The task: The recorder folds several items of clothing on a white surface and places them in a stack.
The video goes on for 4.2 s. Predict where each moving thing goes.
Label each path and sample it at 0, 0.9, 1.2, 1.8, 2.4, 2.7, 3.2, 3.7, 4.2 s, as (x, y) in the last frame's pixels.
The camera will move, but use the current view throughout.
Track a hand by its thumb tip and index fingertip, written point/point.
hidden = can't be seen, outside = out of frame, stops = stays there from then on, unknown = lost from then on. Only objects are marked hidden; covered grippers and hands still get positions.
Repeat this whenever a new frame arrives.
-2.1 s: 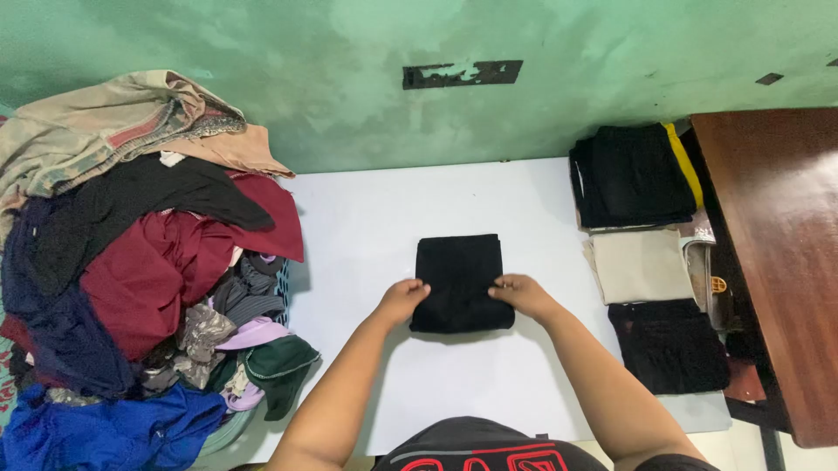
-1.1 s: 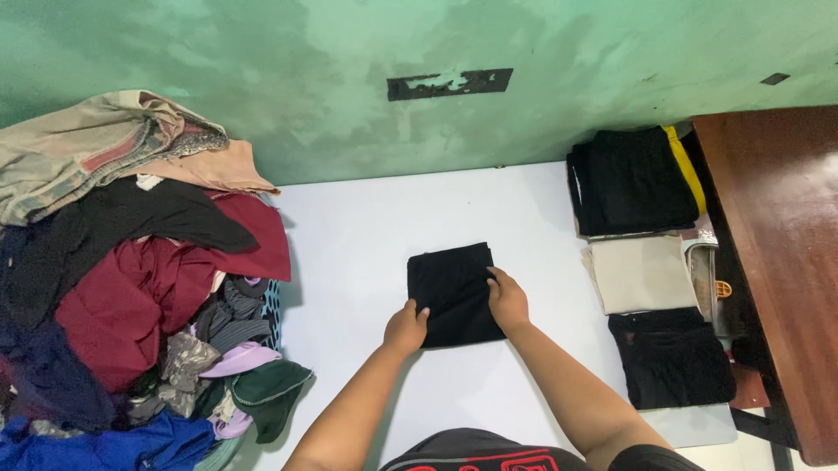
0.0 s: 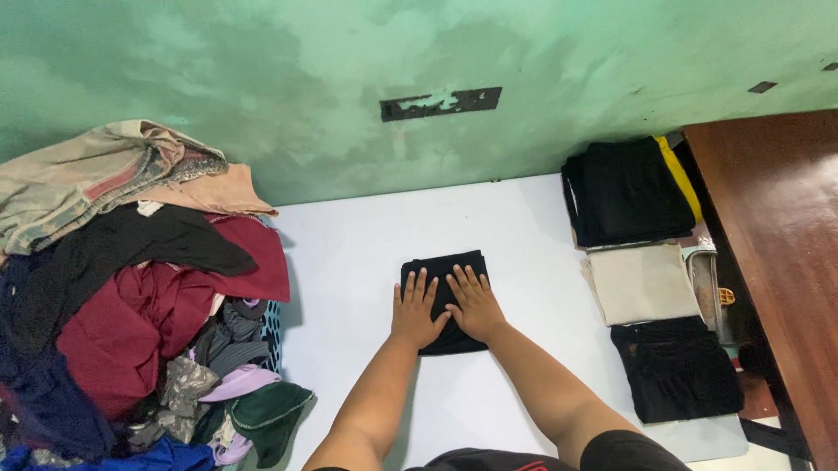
folded black garment with waistband: (677, 369) (677, 369) (677, 369) (669, 366) (566, 363) (516, 332) (456, 308) (453, 306) (450, 300)
left hand: (449, 315)/(434, 279) (519, 334)/(514, 315) (596, 350)/(578, 335) (642, 363)/(608, 352) (544, 352)/(526, 339) (488, 323)/(462, 307) (428, 305)/(418, 299) (425, 302)/(409, 290) (440, 309)/(438, 288)
right hand: (447, 306)/(450, 276) (589, 328)/(598, 308) (676, 340)/(688, 314) (690, 359)/(707, 343) (585, 353)/(594, 341) (540, 319)/(548, 306) (483, 294)/(491, 276) (485, 287)/(495, 275) (471, 292)/(475, 279)

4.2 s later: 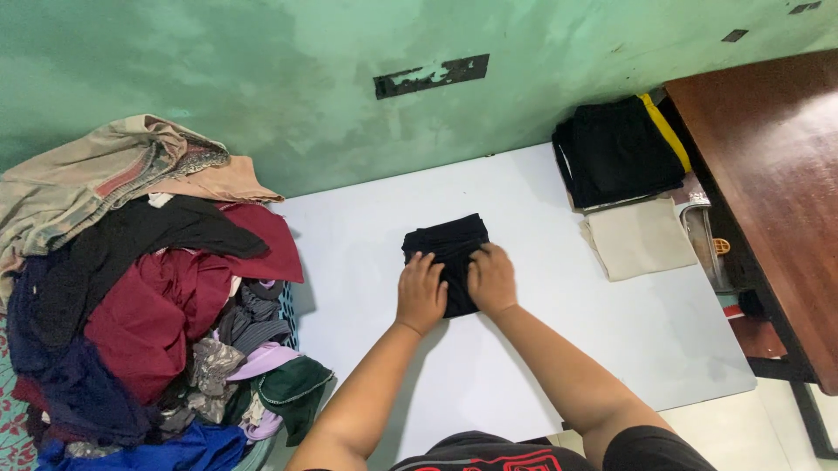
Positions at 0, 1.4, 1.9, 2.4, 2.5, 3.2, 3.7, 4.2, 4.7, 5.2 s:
folded black shorts: (444, 228) (454, 239) (526, 264) hidden hidden hidden hidden hidden hidden hidden
folded black garment with waistband: (453, 273) (457, 285) (535, 315) (632, 354) (656, 356) (578, 293) (605, 267) (637, 249) (651, 243) (648, 239)
folded beige cloth: (639, 238) (639, 238) (639, 238) (639, 238) (639, 238) (684, 252) (697, 337) (664, 334) stops
left hand: (444, 283)/(441, 263) (434, 280)/(417, 281) (519, 315)/(501, 320) (626, 364)/(601, 364) (637, 363)/(615, 350) (545, 286)/(530, 284) (575, 260)/(554, 257) (611, 243)/(586, 237) (609, 274)/(578, 244) (627, 295)/(596, 257)
right hand: (473, 264)/(475, 252) (486, 272)/(498, 263) (562, 302)/(573, 297) (664, 355)/(668, 353) (673, 335)/(675, 333) (659, 284)/(662, 269) (669, 370)/(670, 359) (646, 322)/(664, 310) (663, 281)/(685, 266) (638, 262)/(660, 234)

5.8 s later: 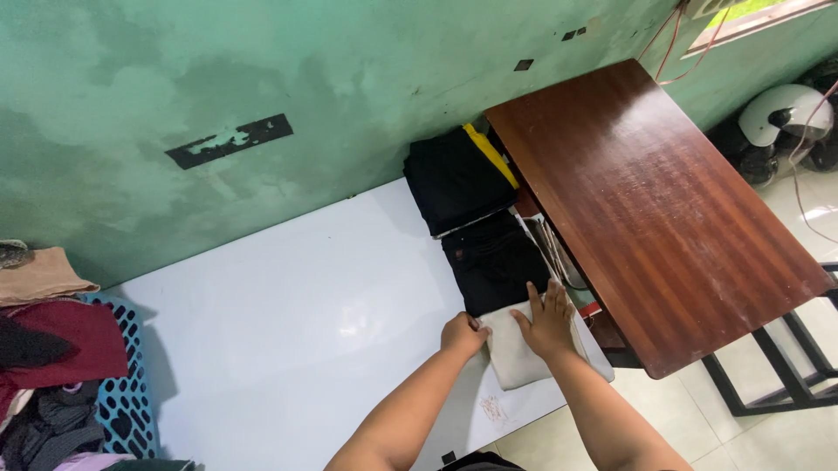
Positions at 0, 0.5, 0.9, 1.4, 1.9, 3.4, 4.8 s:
folded beige cloth: (529, 344) (522, 360) stops
camouflage flag-print shorts: (13, 254) (13, 254) (13, 254) (13, 254) (13, 254) outside (218, 290)
left hand: (488, 331)/(475, 329) (450, 345)/(431, 315) (340, 355)/(318, 332) (87, 437)/(50, 428) outside outside (118, 368)/(100, 342)
right hand: (513, 311)/(532, 281) (510, 308)/(532, 275) (404, 308)/(412, 271) (175, 395)/(147, 344) (17, 433)/outside outside (218, 318)/(193, 301)

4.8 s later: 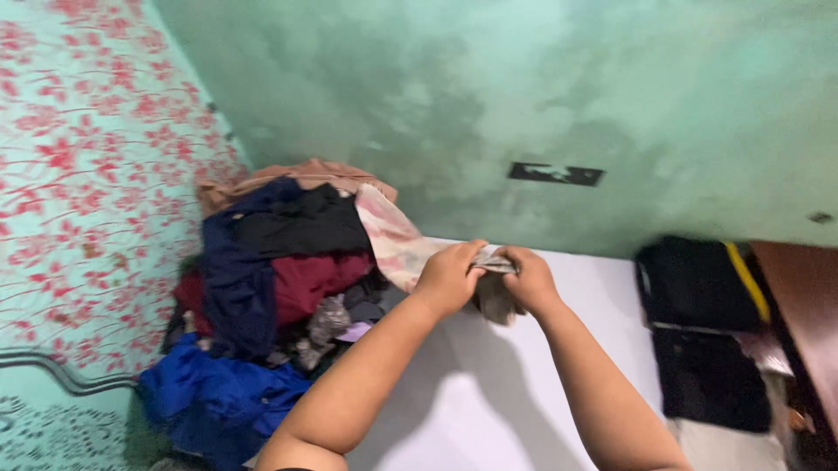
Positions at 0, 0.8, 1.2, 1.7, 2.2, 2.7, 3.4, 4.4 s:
camouflage flag-print shorts: (439, 262) (575, 384) (569, 359) (538, 327) (528, 361) (512, 354) (507, 357) (514, 342)
left hand: (482, 267)/(485, 246) (613, 342)/(599, 346) (575, 335)/(567, 332) (479, 298)/(475, 293) (521, 343)/(523, 311) (528, 305)/(538, 317) (482, 295)/(472, 278) (507, 307)/(507, 306)
right hand: (511, 275)/(499, 254) (607, 357)/(599, 351) (619, 333)/(616, 332) (631, 321)/(630, 323) (552, 337)/(545, 326) (539, 355)/(545, 347) (542, 326)/(542, 330) (579, 328)/(575, 327)

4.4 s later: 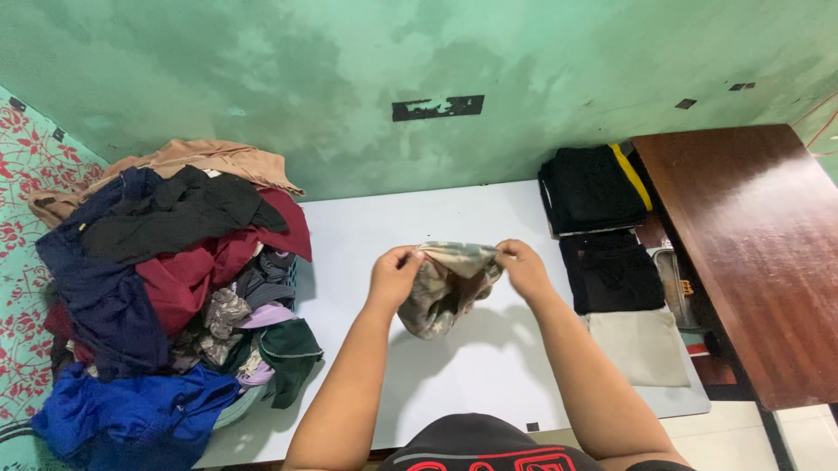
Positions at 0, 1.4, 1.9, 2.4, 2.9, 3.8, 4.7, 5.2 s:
camouflage flag-print shorts: (446, 284) (480, 305) (479, 291) (446, 310) (465, 291) (446, 276) (444, 294) (469, 298)
left hand: (423, 254)/(425, 252) (472, 267)/(479, 271) (471, 299)/(457, 287) (448, 256)/(451, 262) (444, 280)/(436, 272) (401, 248)/(389, 235) (383, 258)/(389, 236) (449, 281)/(449, 279)
right hand: (498, 256)/(495, 256) (500, 281)/(492, 270) (480, 266)/(481, 270) (458, 286)/(459, 270) (479, 241)/(475, 253) (485, 254)/(484, 260) (482, 265)/(479, 272) (476, 256)/(480, 254)

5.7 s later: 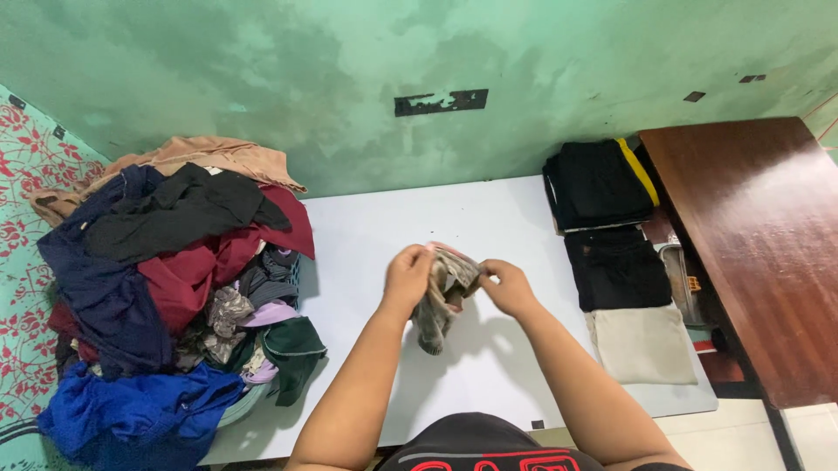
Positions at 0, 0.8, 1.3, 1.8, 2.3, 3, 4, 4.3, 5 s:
camouflage flag-print shorts: (444, 290) (466, 294) (464, 289) (440, 298) (427, 283) (460, 250) (489, 260) (462, 273) (459, 275)
left hand: (437, 250)/(442, 259) (466, 251)/(469, 261) (449, 251)/(446, 256) (441, 253)/(445, 245) (359, 255)/(360, 253) (398, 263)/(389, 225) (485, 238)/(477, 227) (413, 231)/(406, 221) (396, 247)/(403, 243)
right hand: (480, 278)/(478, 273) (488, 303)/(491, 294) (524, 270)/(532, 273) (471, 294)/(475, 279) (513, 248)/(511, 237) (537, 239)/(539, 209) (492, 288)/(484, 261) (515, 271)/(512, 263) (509, 272)/(515, 256)

